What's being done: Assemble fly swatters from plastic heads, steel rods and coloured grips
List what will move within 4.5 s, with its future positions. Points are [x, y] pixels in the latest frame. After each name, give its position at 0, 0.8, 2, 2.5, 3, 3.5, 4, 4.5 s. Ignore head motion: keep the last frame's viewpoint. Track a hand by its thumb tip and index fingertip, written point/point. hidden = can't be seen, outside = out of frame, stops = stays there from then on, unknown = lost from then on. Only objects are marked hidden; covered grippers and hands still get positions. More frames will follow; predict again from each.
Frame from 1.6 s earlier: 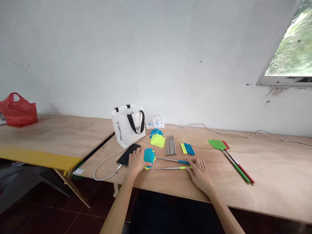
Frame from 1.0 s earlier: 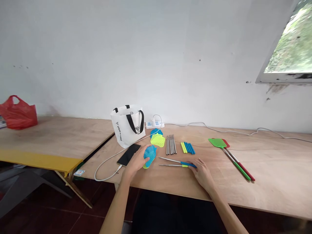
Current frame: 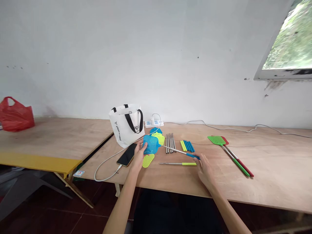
blue fly swatter head: [151, 145] [149, 145] [170, 159] [168, 161] [157, 154] [154, 159] [155, 162] [155, 162]
neon yellow fly swatter head: [148, 160] [148, 160] [148, 160] [148, 160] [148, 160] [150, 151] [147, 153] [144, 160]
steel rod with blue grip: [182, 152] [181, 154] [203, 168] [203, 169] [184, 155] [181, 158] stops
left hand: [149, 142]/[147, 142] [149, 143]/[146, 141] [170, 156]/[167, 158] [172, 156]/[169, 158] [158, 148]/[156, 149] [153, 154]/[149, 149] [144, 155]/[148, 152] [145, 163]/[140, 154]
right hand: [195, 159]/[192, 156] [196, 161]/[190, 156] [187, 166]/[183, 166] [188, 166]/[184, 166] [189, 162]/[184, 158] [184, 166]/[183, 165] [185, 165]/[185, 165] [186, 164]/[187, 164]

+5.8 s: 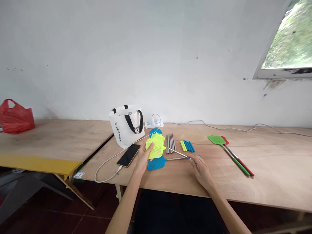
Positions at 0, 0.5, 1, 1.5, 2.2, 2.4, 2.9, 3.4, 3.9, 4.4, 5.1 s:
blue fly swatter head: [156, 162] [156, 162] [156, 162] [156, 162] [156, 162] [156, 162] [156, 162] [156, 162] [156, 162] [156, 154] [155, 154]
neon yellow fly swatter head: [155, 148] [156, 149] [156, 150] [158, 154] [167, 157] [167, 159] [168, 161] [167, 163] [166, 164] [158, 166] [153, 164]
steel rod with neon yellow grip: [186, 156] [187, 158] [188, 159] [190, 163] [201, 169] [200, 168] [201, 169] [201, 171] [199, 171] [188, 166] [183, 164]
left hand: [155, 144]/[154, 143] [156, 144]/[155, 144] [157, 148]/[156, 144] [159, 148]/[156, 145] [169, 158]/[165, 148] [170, 160]/[166, 156] [173, 160]/[167, 154] [174, 160]/[166, 155] [171, 161]/[165, 159] [162, 160]/[158, 160] [152, 154]/[153, 153]
right hand: [191, 161]/[187, 157] [191, 162]/[185, 158] [192, 163]/[186, 158] [186, 165]/[183, 159] [187, 166]/[183, 163] [188, 166]/[184, 164] [186, 167]/[184, 167] [185, 168]/[183, 168] [184, 169]/[181, 167] [185, 167]/[178, 163] [190, 167]/[185, 163]

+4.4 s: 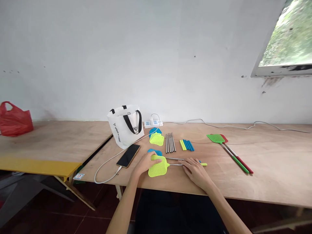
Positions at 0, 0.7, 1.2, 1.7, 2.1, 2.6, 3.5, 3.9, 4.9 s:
left hand: [162, 159]/[157, 160] [151, 154]/[153, 153] [145, 153]/[150, 152] stops
right hand: [185, 166]/[178, 162] [189, 166]/[184, 162] [203, 159]/[199, 160] [201, 160]/[197, 159] [201, 160]/[196, 159] [201, 160]/[196, 159] [201, 160]/[196, 159] [201, 160]/[197, 160] [193, 162]/[192, 158]

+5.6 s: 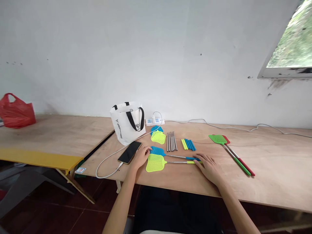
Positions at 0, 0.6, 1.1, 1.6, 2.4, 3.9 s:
neon yellow fly swatter head: [156, 163] [156, 163] [157, 164] [157, 164] [157, 164] [146, 155]
steel rod with neon yellow grip: [185, 162] [186, 163] [186, 162] [186, 162] [186, 162] [190, 158]
left hand: [149, 151]/[152, 151] [153, 153]/[154, 152] [153, 152]/[154, 152] [152, 152]/[154, 152] [153, 152]/[154, 151] [168, 157]/[167, 160]

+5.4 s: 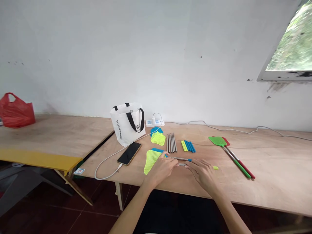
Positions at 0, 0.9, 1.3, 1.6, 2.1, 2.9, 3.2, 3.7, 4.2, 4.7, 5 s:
neon yellow fly swatter head: [153, 162] [144, 158] [142, 155] [141, 156] [138, 155] [149, 165] [143, 161] [147, 163] [149, 163] [144, 160] [141, 158]
steel rod with neon yellow grip: [191, 166] [199, 161] [205, 159] [204, 160] [200, 160] [190, 166] [186, 166] [186, 166] [187, 171] [191, 163] [199, 160]
left hand: [179, 164]/[176, 169] [165, 157]/[164, 163] [165, 156]/[164, 162] [166, 158]/[164, 162] [164, 155]/[163, 162] [177, 165]/[172, 171] [169, 163]/[167, 169] [176, 165]/[173, 170] [177, 170]/[173, 174] [169, 161]/[167, 167] [166, 159]/[164, 165]
right hand: [187, 166]/[184, 165] [206, 163]/[206, 165] [221, 161]/[222, 160] [221, 161]/[226, 165] [218, 160]/[224, 168] [191, 164]/[194, 170] [189, 165]/[189, 168] [187, 167]/[188, 171] [179, 171]/[181, 174] [198, 162]/[196, 164] [218, 161]/[215, 161]

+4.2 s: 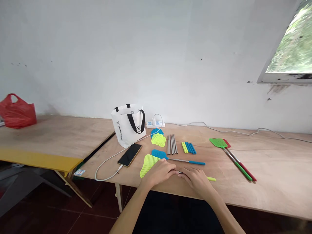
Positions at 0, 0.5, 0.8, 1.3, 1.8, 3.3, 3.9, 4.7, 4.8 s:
blue fly swatter head: [159, 155] [159, 155] [159, 155] [159, 155] [159, 155] [159, 155] [159, 155] [163, 146] [162, 148]
neon yellow fly swatter head: [150, 165] [145, 162] [142, 160] [142, 158] [137, 154] [152, 164] [159, 165] stops
steel rod with blue grip: [186, 161] [186, 161] [186, 161] [186, 161] [186, 161] [186, 161] [186, 162] [189, 154] [189, 155]
steel rod with neon yellow grip: [188, 174] [191, 165] [199, 162] [202, 163] [196, 163] [184, 168] stops
left hand: [178, 172]/[174, 176] [170, 163]/[167, 169] [167, 161]/[164, 167] [167, 160]/[161, 166] [163, 156]/[160, 163] [173, 168]/[167, 171] [168, 168]/[167, 169] [165, 161]/[167, 157] [166, 157]/[168, 154]
right hand: [180, 173]/[181, 177] [199, 164]/[197, 166] [218, 163]/[215, 164] [221, 164]/[220, 163] [215, 166]/[214, 170] [183, 169]/[180, 169] [194, 163]/[192, 162] [199, 158]/[196, 157] [199, 159]/[195, 156]

